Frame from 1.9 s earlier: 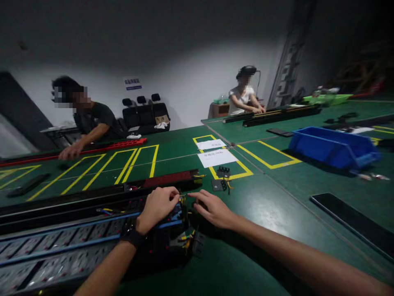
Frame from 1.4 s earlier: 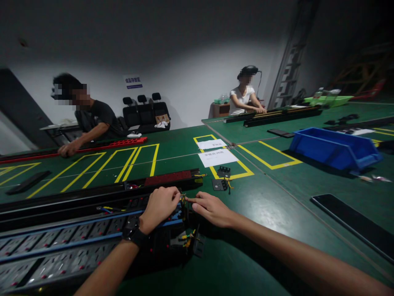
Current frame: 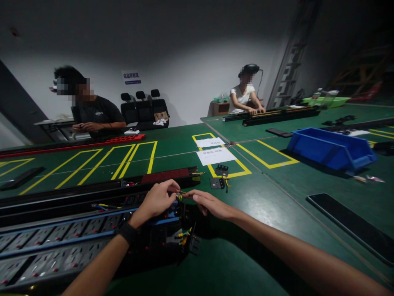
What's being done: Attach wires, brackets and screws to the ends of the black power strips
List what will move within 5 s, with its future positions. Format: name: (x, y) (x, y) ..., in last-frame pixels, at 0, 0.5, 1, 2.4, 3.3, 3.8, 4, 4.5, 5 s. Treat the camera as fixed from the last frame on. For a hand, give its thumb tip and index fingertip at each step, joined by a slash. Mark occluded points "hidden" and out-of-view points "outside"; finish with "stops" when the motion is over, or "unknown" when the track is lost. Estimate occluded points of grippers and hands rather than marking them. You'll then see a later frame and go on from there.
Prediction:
dark metal mounting bracket: (217, 183) (217, 183) (217, 183) (204, 190) (201, 192) (200, 190) (202, 187) (198, 184) (195, 188)
right hand: (192, 197)/(182, 198) (192, 199)/(186, 198) (239, 160)/(238, 162) (211, 192)/(204, 192) (208, 193)/(202, 191) (209, 189)/(206, 188) (211, 188)/(208, 189) (205, 194)/(198, 194) (202, 195)/(194, 192)

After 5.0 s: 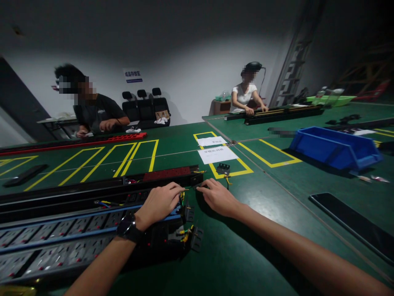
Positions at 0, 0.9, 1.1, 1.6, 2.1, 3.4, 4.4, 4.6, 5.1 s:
dark metal mounting bracket: (196, 186) (186, 194) stops
short yellow ground wire: (228, 182) (228, 182) (228, 182) (228, 182) (228, 182) (228, 182) (225, 178) (220, 177) (218, 180)
right hand: (204, 193)/(195, 190) (201, 200)/(189, 199) (199, 201)/(187, 199) (200, 201)/(188, 195) (201, 202)/(190, 197) (202, 202)/(190, 198) (225, 179)/(225, 177) (224, 180)/(219, 180) (217, 182)/(216, 180)

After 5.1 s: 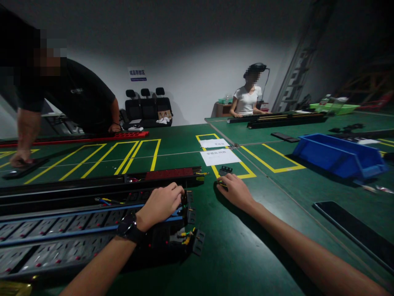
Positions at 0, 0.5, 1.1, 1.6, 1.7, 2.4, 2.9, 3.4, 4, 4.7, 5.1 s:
short yellow ground wire: (220, 183) (221, 181) (222, 179) (222, 179) (222, 179) (224, 181) (212, 180) (213, 177) stops
right hand: (219, 184)/(218, 182) (220, 181)/(218, 182) (221, 179)/(218, 180) (221, 180)/(218, 182) (222, 179)/(218, 179) (219, 179)/(217, 176) (208, 181)/(205, 182) (208, 178)/(206, 174) (210, 175)/(208, 170) stops

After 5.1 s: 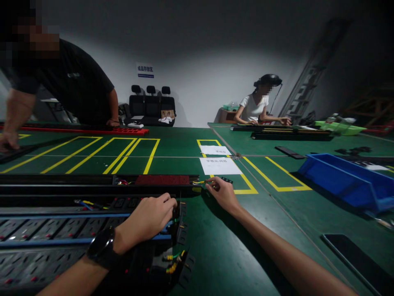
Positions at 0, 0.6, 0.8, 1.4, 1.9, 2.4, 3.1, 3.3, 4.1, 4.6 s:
dark metal mounting bracket: (227, 181) (227, 181) (227, 181) (226, 181) (224, 181) (217, 181) (208, 182) stops
short yellow ground wire: (212, 186) (214, 187) (207, 192) stops
right hand: (207, 185)/(207, 183) (210, 183)/(209, 183) (228, 170)/(227, 170) (227, 183)/(226, 173) (226, 182)/(224, 172) (220, 182)/(216, 175) (213, 186)/(207, 180) stops

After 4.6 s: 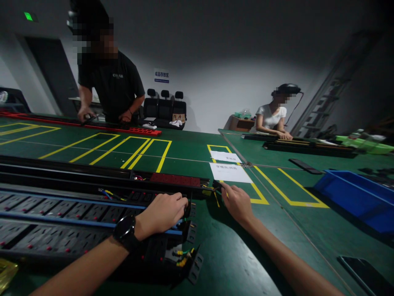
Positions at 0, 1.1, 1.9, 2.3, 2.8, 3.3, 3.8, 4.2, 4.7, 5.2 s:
right hand: (223, 189)/(219, 184) (216, 192)/(216, 191) (217, 191)/(214, 191) (216, 192)/(214, 189) (217, 192)/(214, 190) (216, 193)/(214, 190) (215, 193)/(214, 192) (216, 190)/(214, 186) (219, 189)/(216, 185) (215, 191)/(215, 194)

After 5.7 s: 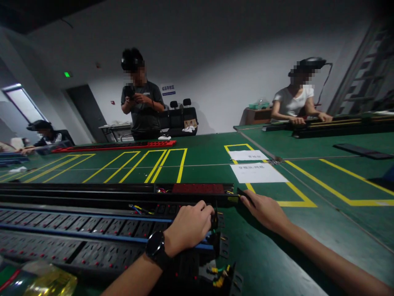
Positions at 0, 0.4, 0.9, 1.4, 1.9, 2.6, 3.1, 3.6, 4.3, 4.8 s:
dark metal mounting bracket: (219, 219) (219, 219) (219, 219) (219, 219) (217, 210) stops
dark metal mounting bracket: (224, 247) (224, 247) (224, 247) (224, 247) (224, 247) (224, 247) (234, 237) (272, 207) (284, 199) hidden
right hand: (242, 198)/(243, 201) (242, 198)/(243, 201) (242, 197)/(243, 200) (244, 199)/(237, 198) (231, 227)/(218, 222) (232, 228)/(221, 224) (228, 236)/(231, 237) (269, 214)/(255, 206) (281, 199)/(277, 194) (254, 192)/(254, 194)

